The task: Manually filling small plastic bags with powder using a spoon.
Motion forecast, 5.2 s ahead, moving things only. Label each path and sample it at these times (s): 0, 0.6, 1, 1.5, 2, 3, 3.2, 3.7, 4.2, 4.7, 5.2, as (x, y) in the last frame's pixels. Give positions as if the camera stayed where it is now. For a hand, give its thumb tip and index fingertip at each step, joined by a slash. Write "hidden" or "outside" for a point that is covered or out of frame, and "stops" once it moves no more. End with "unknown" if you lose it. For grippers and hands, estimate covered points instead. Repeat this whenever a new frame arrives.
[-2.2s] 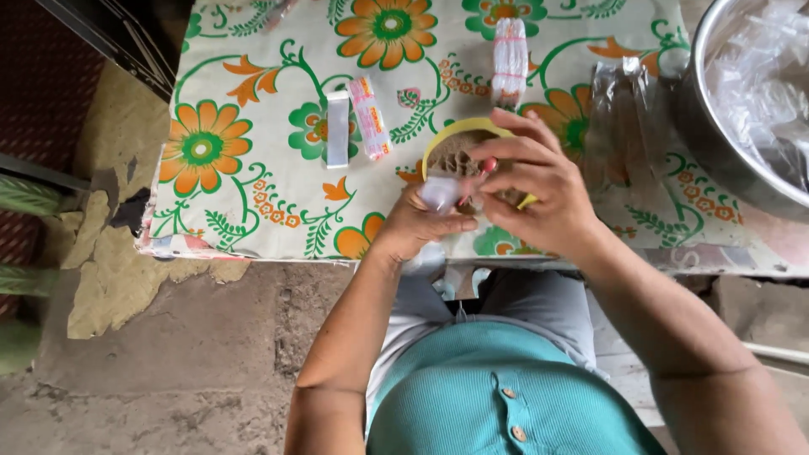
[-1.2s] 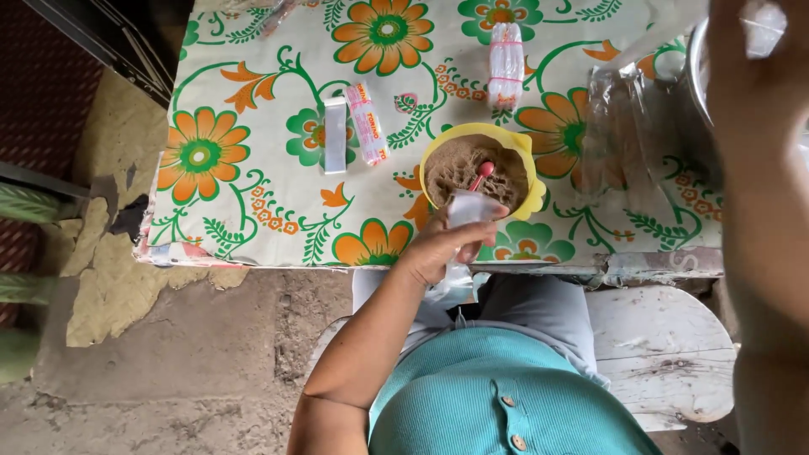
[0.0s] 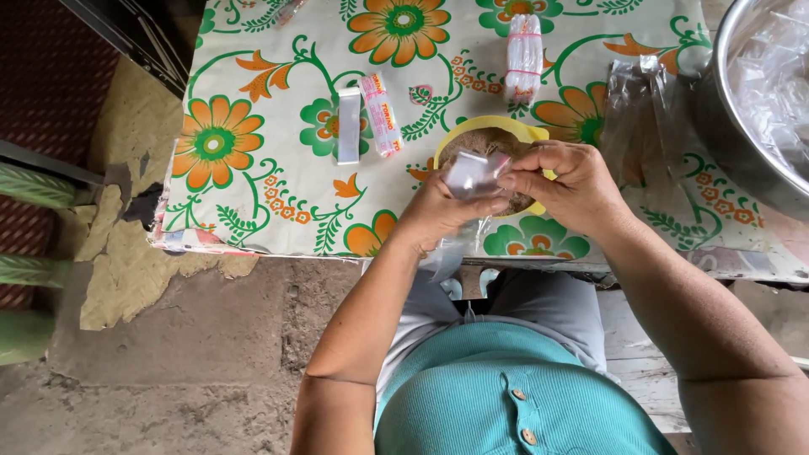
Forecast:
small red plastic spoon: (496, 171) (496, 171) (496, 171) (474, 155) (459, 145) (481, 149) (473, 159) (478, 166) (485, 174) stops
stack of empty clear plastic bags: (460, 202) (448, 215) (430, 216) (397, 224) (396, 224) (412, 217) (421, 215) (435, 210) (469, 232) (480, 240) (465, 249)
narrow clear plastic bag: (480, 215) (461, 218) (448, 218) (413, 223) (411, 220) (429, 218) (441, 214) (457, 215) (511, 190) (569, 126) hidden
left hand: (507, 193)/(504, 190) (493, 207)/(483, 201) (470, 190)/(465, 190) (429, 193)/(422, 188) (427, 200)/(418, 191) (453, 199)/(443, 185) (464, 196)/(453, 181) (476, 206)/(467, 187) (510, 226)/(516, 205) (518, 245)/(522, 226) (510, 245)/(507, 225)
right hand: (502, 176)/(508, 176) (504, 188)/(506, 177) (512, 168)/(511, 164) (479, 174)/(477, 178) (465, 134)/(467, 127) (491, 129)/(498, 120) (485, 145)/(490, 135) (468, 191)/(471, 188) (536, 118)/(538, 129) (628, 37)/(657, 42) unknown

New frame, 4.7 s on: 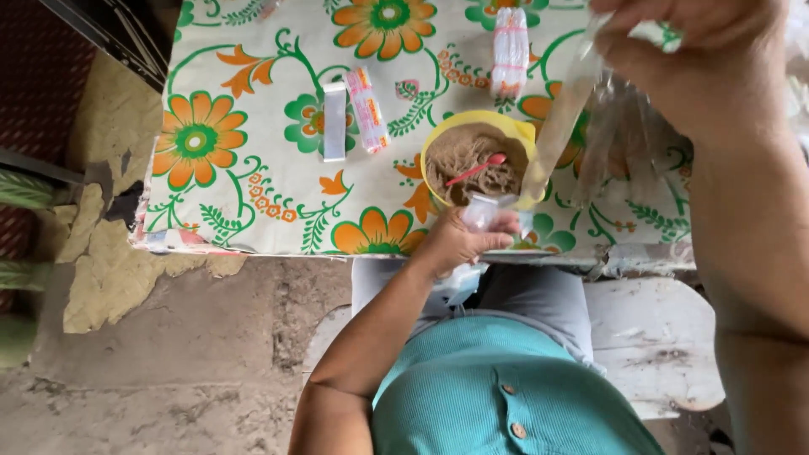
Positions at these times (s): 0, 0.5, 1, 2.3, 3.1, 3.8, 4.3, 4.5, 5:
small red plastic spoon: (478, 169) (478, 169) (478, 169) (478, 169) (478, 169) (465, 168) (459, 168) (459, 173) (472, 163)
stack of empty clear plastic bags: (470, 240) (456, 250) (460, 243) (394, 227) (420, 212) (393, 222) (396, 222) stops
narrow clear plastic bag: hidden hidden hidden (481, 207) (446, 212) (411, 217) (414, 221) (415, 221) (422, 221)
left hand: (509, 245)/(513, 226) (501, 246)/(497, 226) (496, 238)/(502, 236) (377, 171)/(402, 193) (464, 203)/(456, 193) (428, 204)/(419, 199) (435, 214)/(422, 201) (435, 215)/(421, 203) (441, 219)/(425, 202)

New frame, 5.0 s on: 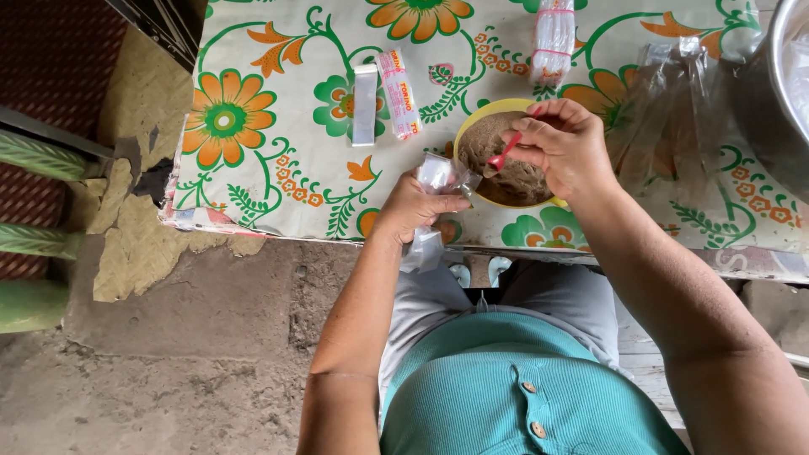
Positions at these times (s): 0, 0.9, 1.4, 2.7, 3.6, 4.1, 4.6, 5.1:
small red plastic spoon: (508, 148) (513, 144) (514, 146) (531, 177) stops
stack of empty clear plastic bags: (430, 206) (435, 202) (446, 200) (477, 177) (504, 191) (530, 192) (491, 240) (482, 223)
narrow clear plastic bag: (451, 206) (457, 205) (463, 200) (504, 175) (583, 116) (618, 88) hidden hidden
left hand: (472, 205)/(455, 187) (483, 204)/(465, 178) (495, 198)/(480, 170) (525, 158)/(524, 117) (552, 199)/(558, 166) (581, 186)/(583, 184) (529, 234)/(534, 240) (502, 200)/(526, 183)
right hand: (516, 121)/(528, 114) (527, 116)/(535, 110) (526, 116)/(536, 109) (555, 120)/(551, 122) (638, 25)/(647, 19) (779, 17)/outside outside (653, 209)/(667, 181)

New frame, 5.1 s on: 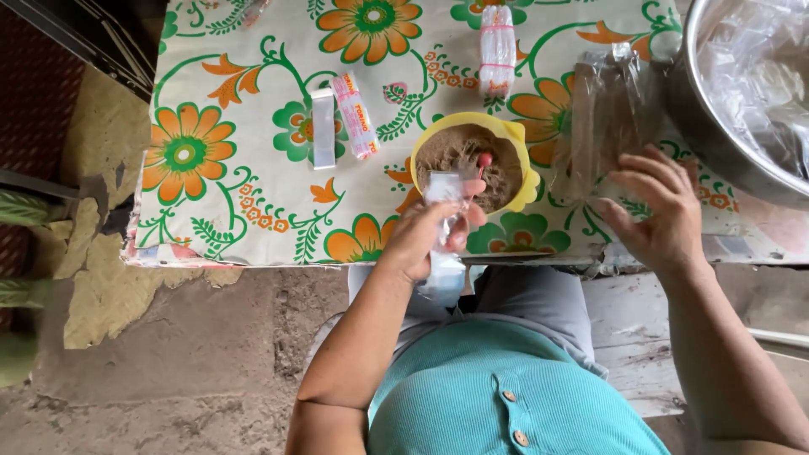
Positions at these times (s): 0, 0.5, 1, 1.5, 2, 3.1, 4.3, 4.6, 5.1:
small red plastic spoon: (482, 167) (482, 167) (482, 167) (482, 167) (482, 167) (458, 172) (469, 178) stops
stack of empty clear plastic bags: (444, 230) (438, 217) (427, 202) (418, 206) (402, 210) (395, 220) (413, 204) (421, 215) (463, 238)
narrow clear plastic bag: hidden (462, 206) (442, 222) (436, 219) (417, 221) (411, 222) (433, 221) (445, 241) (537, 143)
left hand: (461, 206)/(482, 188) (467, 193)/(470, 171) (467, 198)/(468, 178) (462, 198)/(453, 194) (442, 195)/(429, 192) (436, 222)/(418, 208) (459, 195)/(448, 178) (468, 220)/(462, 197) (505, 235)/(508, 217)
right hand: (601, 202)/(611, 175) (477, 177)/(482, 165) (465, 179)/(464, 171) (473, 192)/(472, 173) (475, 192)/(463, 187) (471, 151)/(475, 140) (472, 172)/(473, 151) (464, 197)/(472, 196) (564, 59)/(577, 64)

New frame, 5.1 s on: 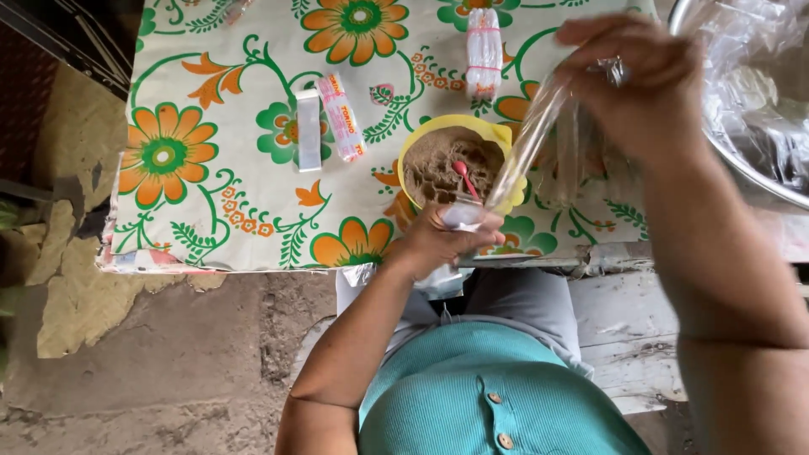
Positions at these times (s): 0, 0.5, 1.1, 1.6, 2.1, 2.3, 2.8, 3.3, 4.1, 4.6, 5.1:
small red plastic spoon: (466, 181) (466, 181) (466, 181) (466, 181) (466, 181) (466, 181) (463, 190) (450, 162) (468, 149) (461, 158) (472, 151)
stack of empty clear plastic bags: (454, 240) (453, 239) (447, 223) (389, 226) (413, 211) (412, 211) (380, 216) (378, 225) (390, 222) (400, 215) (402, 214)
narrow clear plastic bag: hidden hidden hidden (457, 203) (434, 230) (432, 228) (399, 220) (395, 225) (408, 228) (415, 228) (415, 229)
left hand: (496, 237)/(498, 219) (489, 228)/(494, 224) (473, 200)/(483, 175) (399, 167)/(411, 190) (457, 209)/(448, 201) (457, 209)/(445, 200) (420, 203)/(409, 203) (416, 222)/(403, 215) (433, 219)/(419, 206) (442, 213)/(429, 198) (442, 205)/(432, 195)

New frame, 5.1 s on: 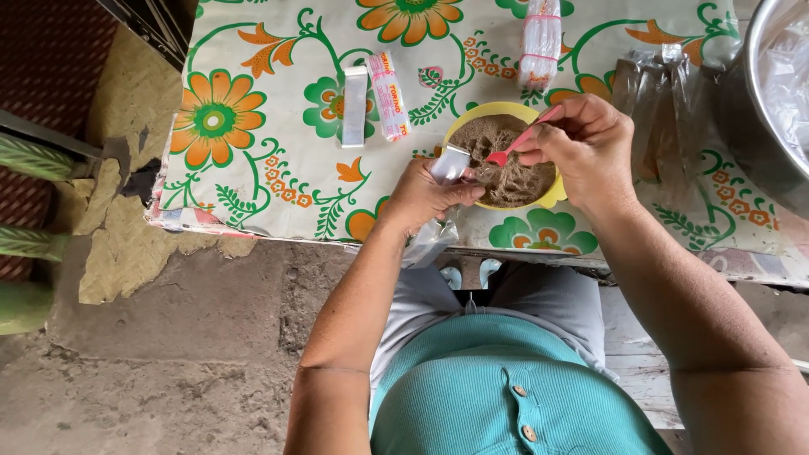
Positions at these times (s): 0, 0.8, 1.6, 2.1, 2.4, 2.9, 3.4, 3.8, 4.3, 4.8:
small red plastic spoon: (521, 139) (532, 133) (510, 151) (494, 165) stops
stack of empty clear plastic bags: (440, 198) (442, 194) (464, 187) (499, 225) (496, 240) (485, 223) (486, 216) (416, 200) (453, 191) (352, 198)
narrow clear plastic bag: (451, 215) (454, 211) (503, 187) (594, 125) hidden hidden hidden hidden hidden hidden
narrow clear plastic bag: hidden hidden hidden hidden hidden hidden (499, 211) (477, 188) (474, 202) (396, 226)
left hand: (481, 193)/(471, 182) (485, 183)/(476, 174) (511, 184)/(514, 164) (545, 221)/(546, 208) (544, 244)/(546, 226) (507, 206)/(535, 199) (522, 197)/(530, 186) (403, 129)/(423, 161) (504, 184)/(505, 177) (330, 134)/(355, 143)
right hand: (531, 130)/(541, 124) (552, 119)/(563, 114) (549, 126)/(545, 130) (653, 33)/(672, 37) unknown

